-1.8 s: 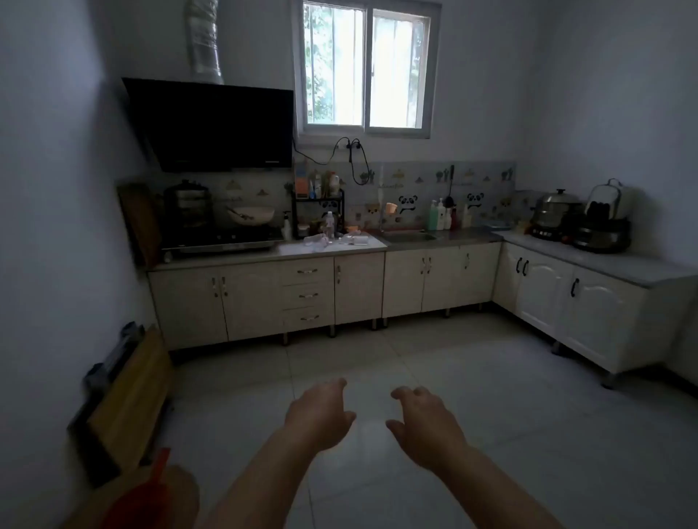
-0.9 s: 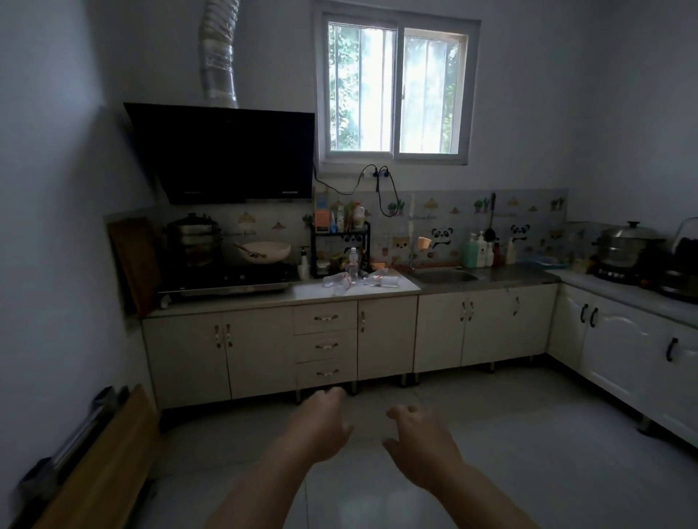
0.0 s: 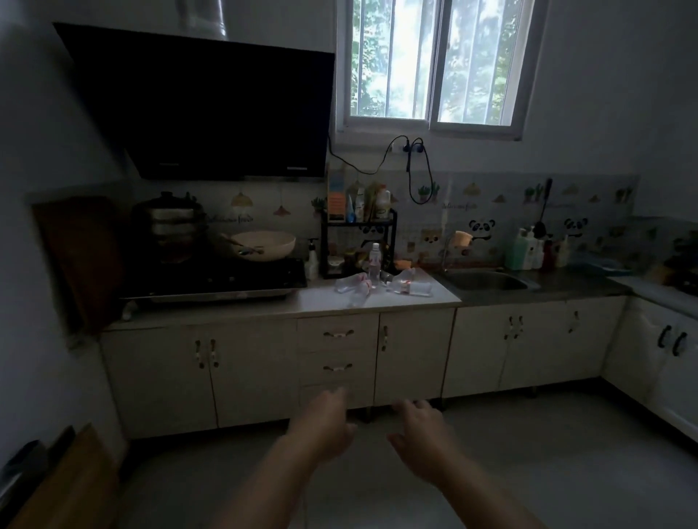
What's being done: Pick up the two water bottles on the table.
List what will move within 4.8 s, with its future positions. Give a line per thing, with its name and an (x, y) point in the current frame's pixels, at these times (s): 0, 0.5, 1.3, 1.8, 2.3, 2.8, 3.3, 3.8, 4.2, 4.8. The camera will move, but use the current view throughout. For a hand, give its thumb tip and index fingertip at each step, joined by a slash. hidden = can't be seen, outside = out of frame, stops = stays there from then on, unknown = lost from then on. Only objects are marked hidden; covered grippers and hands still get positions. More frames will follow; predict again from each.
left hand: (358, 421)/(347, 387) (343, 345)/(338, 330) (368, 283)/(364, 273) (365, 266)/(364, 261) (370, 270)/(369, 268) (374, 275)/(370, 271) (372, 281)/(366, 276) (368, 290)/(360, 278) (365, 290)/(356, 280) (369, 284)/(357, 275)
right hand: (387, 431)/(392, 404) (365, 353)/(370, 338) (381, 288)/(385, 283) (375, 268)/(380, 263) (383, 268)/(387, 265) (393, 272)/(395, 269) (397, 278)/(399, 274) (403, 287)/(405, 281) (401, 288)/(405, 282) (397, 286)/(401, 282)

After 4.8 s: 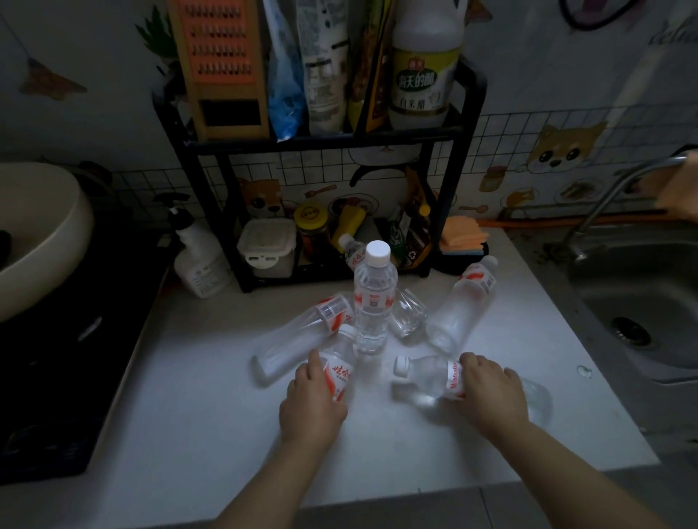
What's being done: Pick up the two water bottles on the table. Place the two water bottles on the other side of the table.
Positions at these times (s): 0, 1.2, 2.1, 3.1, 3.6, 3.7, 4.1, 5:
clear water bottle with red label: (326, 385) (547, 357) hidden hidden hidden hidden hidden hidden
clear water bottle with red label: (474, 387) (661, 415) hidden hidden hidden hidden hidden hidden
left hand: (345, 394)/(312, 344) (616, 391)/(554, 280) unknown
right hand: (443, 388)/(459, 363) (656, 407)/outside unknown

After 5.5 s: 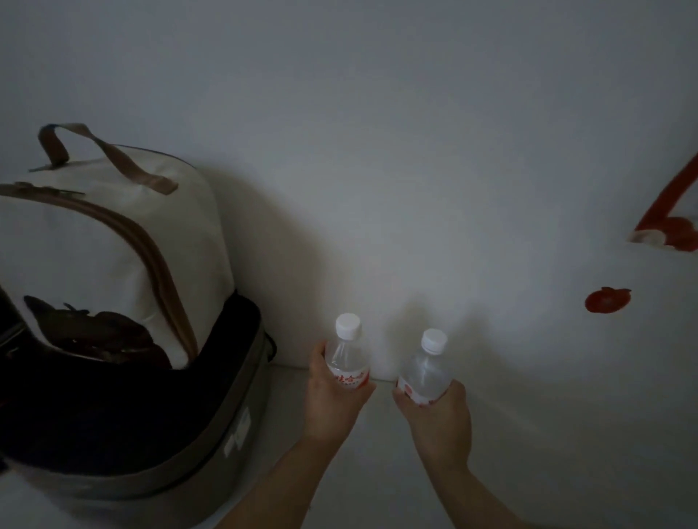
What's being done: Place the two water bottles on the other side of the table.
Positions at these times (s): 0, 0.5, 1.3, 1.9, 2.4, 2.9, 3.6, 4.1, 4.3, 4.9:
clear water bottle with red label: (348, 373) (352, 347) (362, 339) (361, 342) (360, 348) (358, 347) (350, 344) (350, 343) (350, 348) (351, 353)
clear water bottle with red label: (422, 386) (397, 353) (398, 348) (397, 355) (397, 360) (392, 355) (383, 352) (382, 354) (383, 355) (384, 362)
left hand: (373, 381)/(338, 343) (375, 355)/(346, 328) (378, 354)/(363, 322) (378, 362)/(362, 325) (373, 372)/(353, 342) (366, 370)/(352, 343) (360, 366)/(347, 338) (359, 369)/(355, 339) (351, 381)/(339, 354) (343, 429)/(324, 393)
right hand: (395, 386)/(435, 382) (375, 356)/(407, 353) (377, 355)/(408, 349) (372, 369)/(405, 346) (380, 388)/(404, 365) (367, 379)/(400, 365) (361, 380)/(383, 360) (362, 383)/(386, 363) (370, 390)/(398, 368) (359, 438)/(370, 405)

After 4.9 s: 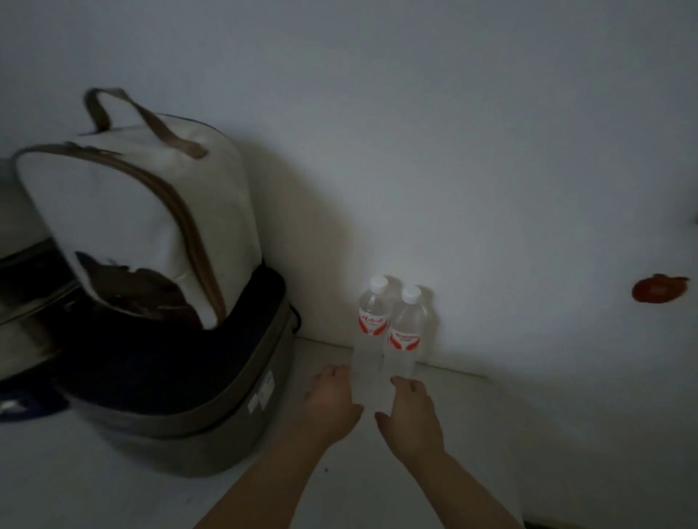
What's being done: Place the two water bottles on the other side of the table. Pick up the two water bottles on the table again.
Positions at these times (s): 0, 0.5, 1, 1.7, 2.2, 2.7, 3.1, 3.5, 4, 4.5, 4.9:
left hand: (362, 401)/(344, 366) (298, 527)/(277, 463) outside unknown
right hand: (377, 410)/(389, 380) outside/(345, 465) outside unknown

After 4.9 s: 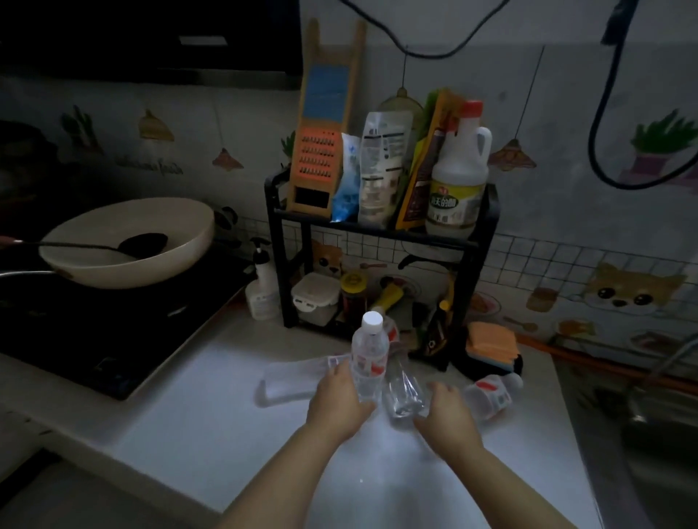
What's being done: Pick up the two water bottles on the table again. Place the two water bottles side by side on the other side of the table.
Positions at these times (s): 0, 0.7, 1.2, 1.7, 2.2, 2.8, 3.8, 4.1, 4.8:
clear water bottle with red label: (369, 360) (369, 360) (370, 357) (371, 358) (369, 353) (438, 382) hidden hidden hidden
clear water bottle with red label: (478, 401) (466, 409) (465, 413) (466, 428) (470, 406) (538, 455) hidden hidden hidden
left hand: (377, 400)/(356, 361) (391, 383)/(356, 335) (390, 383)/(363, 330) (387, 377)/(366, 336) (385, 371)/(368, 334) (460, 412)/(447, 355) unknown
right hand: (418, 411)/(427, 387) (446, 393)/(491, 386) (446, 386)/(502, 402) (449, 409)/(493, 415) (436, 398)/(487, 389) (486, 436)/(576, 432) unknown

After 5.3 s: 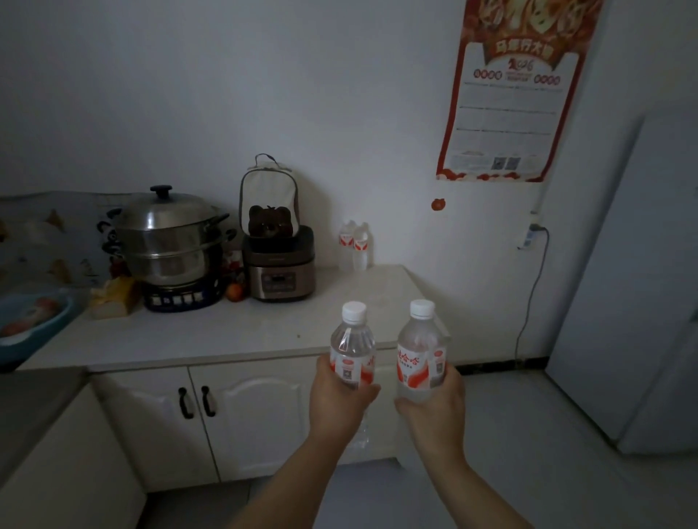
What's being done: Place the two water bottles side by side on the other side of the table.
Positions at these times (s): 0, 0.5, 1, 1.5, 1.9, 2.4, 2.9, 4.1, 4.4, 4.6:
clear water bottle with red label: (352, 372) (364, 297) (359, 258) (356, 245) (352, 241) (340, 245) (332, 242) stops
clear water bottle with red label: (420, 380) (410, 303) (394, 260) (386, 248) (381, 244) stops
left hand: (379, 384)/(349, 358) (382, 306)/(361, 289) (372, 264)/(357, 252) (368, 252)/(356, 245) (362, 246)/(351, 239) (350, 251)/(339, 242) (342, 246)/(332, 238) (342, 250)/(322, 244) stops
right hand: (398, 395)/(429, 359) (395, 318)/(416, 295) (381, 271)/(399, 253) (376, 258)/(390, 244) (373, 253)/(384, 242) stops

